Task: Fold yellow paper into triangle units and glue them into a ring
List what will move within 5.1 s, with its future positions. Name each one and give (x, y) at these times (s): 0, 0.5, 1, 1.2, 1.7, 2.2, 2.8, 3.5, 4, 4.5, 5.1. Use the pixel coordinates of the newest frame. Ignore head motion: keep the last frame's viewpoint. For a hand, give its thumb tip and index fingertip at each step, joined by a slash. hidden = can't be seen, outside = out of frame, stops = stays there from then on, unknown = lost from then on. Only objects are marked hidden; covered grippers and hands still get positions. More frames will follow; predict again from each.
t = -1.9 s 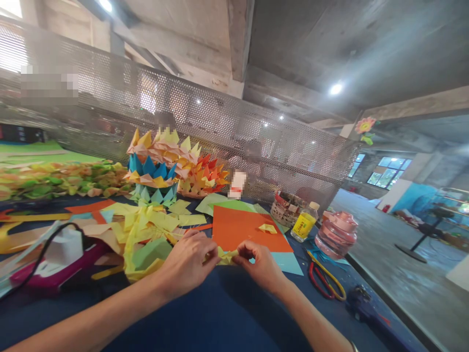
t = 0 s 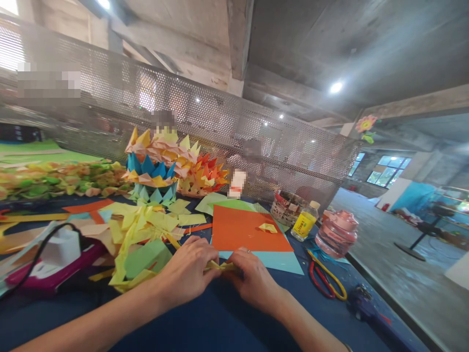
dark blue glue gun: (369, 310) (369, 310) (369, 310) (369, 310) (369, 310) (369, 310) (369, 310) (366, 303) (371, 308) (332, 285) (260, 263)
left hand: (218, 269)/(217, 269) (214, 269)/(213, 275) (217, 266)/(216, 270) (219, 268)/(221, 266) (217, 258)/(220, 253) (222, 260)/(227, 257) (217, 259)/(217, 261) (218, 255)/(217, 265) (221, 256)/(219, 267) (219, 256)/(219, 268) (216, 245)/(215, 257)
right hand: (225, 273)/(228, 275) (224, 275)/(228, 281) (225, 270)/(229, 274) (227, 269)/(230, 274) (227, 267)/(230, 269) (227, 267)/(232, 271) (230, 262)/(231, 256) (353, 299)/(350, 280) (380, 318)/(375, 301) (320, 292)/(313, 284) (254, 277)/(254, 274)

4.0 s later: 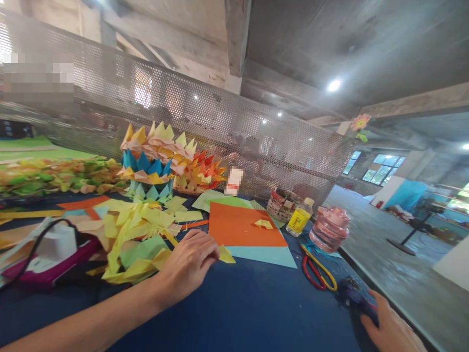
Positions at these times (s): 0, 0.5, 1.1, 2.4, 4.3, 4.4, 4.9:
dark blue glue gun: (359, 298) (321, 276) (253, 256) hidden (356, 296) stops
folded yellow paper triangle unit: (264, 224) (264, 224) (264, 224) (264, 224) (261, 222) (261, 223) (253, 231)
left hand: (216, 250)/(214, 261) (214, 250)/(214, 262) (212, 240)/(210, 251) (214, 242)/(212, 254) stops
right hand: (367, 308)/(364, 292) (310, 283)/(305, 276) (249, 270)/(249, 267) unknown

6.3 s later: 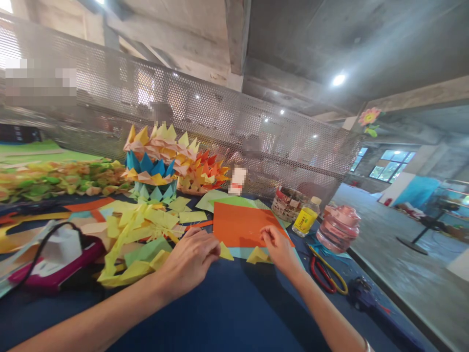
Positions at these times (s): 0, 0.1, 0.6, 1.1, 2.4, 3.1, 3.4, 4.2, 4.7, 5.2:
folded yellow paper triangle unit: (257, 256) (260, 264) (260, 264) (265, 279) (237, 259) (240, 253) (236, 257) (230, 261) stops
left hand: (215, 251)/(215, 259) (215, 251)/(215, 259) (216, 250)/(215, 259) (217, 250)/(216, 260) (224, 256)/(219, 268) (221, 265)/(219, 262) (223, 262)/(217, 263) (220, 260)/(217, 264) (221, 257)/(216, 268) (221, 257)/(215, 271)
right hand: (263, 232)/(259, 234) (261, 237)/(260, 242) (287, 301)/(265, 262) (270, 276)/(270, 278) (232, 276)/(235, 246) (243, 249)/(245, 254) (241, 256)/(241, 259) (236, 259)/(235, 264) (235, 262)/(235, 267) (234, 266)/(233, 260)

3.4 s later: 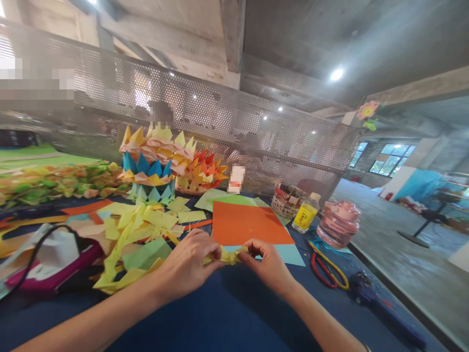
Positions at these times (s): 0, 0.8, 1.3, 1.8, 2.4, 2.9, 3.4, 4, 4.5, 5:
folded yellow paper triangle unit: (236, 255) (230, 259) (229, 261) (232, 260) (233, 260) (229, 261) (226, 273) (226, 271) stops
left hand: (221, 260)/(216, 262) (219, 258)/(216, 262) (220, 255)/(215, 267) (220, 255)/(214, 270) (219, 258)/(227, 252) (222, 260)/(220, 266) (216, 269)/(215, 277) (221, 270)/(217, 275) (222, 266)/(217, 275) (219, 265)/(217, 274)
right hand: (240, 254)/(241, 257) (235, 257)/(234, 262) (234, 260)/(234, 265) (234, 264)/(232, 258) (235, 262)/(235, 268) (231, 262)/(231, 265) (229, 272)/(229, 279) (228, 270)/(231, 279) (227, 270)/(235, 276) (232, 272)/(237, 276)

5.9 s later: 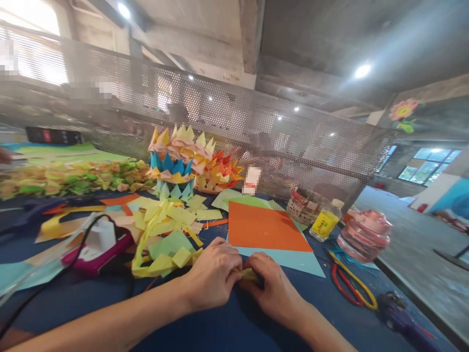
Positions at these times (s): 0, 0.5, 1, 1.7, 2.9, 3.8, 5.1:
chain of yellow paper triangles: (145, 270) (166, 266) (162, 271) (205, 258) (216, 238) (222, 226) (232, 226)
folded yellow paper triangle unit: (248, 275) (251, 271) (254, 271) (255, 284) (228, 316) (189, 335) (222, 312)
left hand: (238, 273)/(236, 278) (202, 220)/(203, 211) (173, 206)/(176, 195) (243, 218)/(253, 222) (232, 221)/(218, 208) (217, 234)/(220, 221) (214, 233)/(222, 233)
right hand: (242, 280)/(246, 281) (251, 272)/(248, 274) (254, 273)/(250, 274) (259, 285)/(251, 286) (258, 235)/(257, 230) (253, 234)/(250, 233) (256, 235)/(247, 233)

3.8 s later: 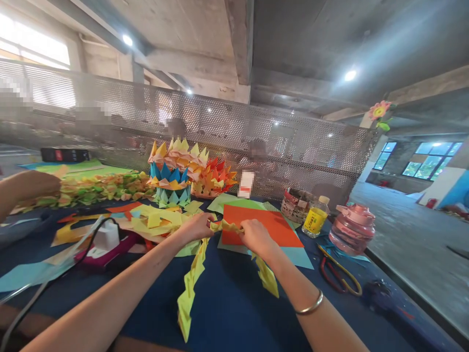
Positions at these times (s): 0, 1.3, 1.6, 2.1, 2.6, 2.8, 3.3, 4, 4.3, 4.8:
chain of yellow paper triangles: (215, 226) (224, 226) (225, 225) (226, 225) (234, 223) (239, 223) stops
folded yellow paper triangle unit: (184, 326) (215, 305) (219, 303) (218, 305) (243, 268) (244, 267) (251, 282) (249, 293) (251, 294) (253, 288)
left hand: (210, 234)/(214, 222) (207, 233)/(216, 232) (210, 230)/(216, 228) (209, 263)/(236, 258) (229, 258)/(231, 265) (231, 257)/(244, 259) (234, 267)/(240, 274) (236, 289)/(250, 279) (238, 287)/(245, 297) (247, 288)/(253, 288)
right hand: (244, 232)/(242, 232) (247, 233)/(239, 232) (244, 232)/(240, 233) (243, 232)/(242, 236) (255, 230)/(251, 231) (258, 230)/(255, 230) stops

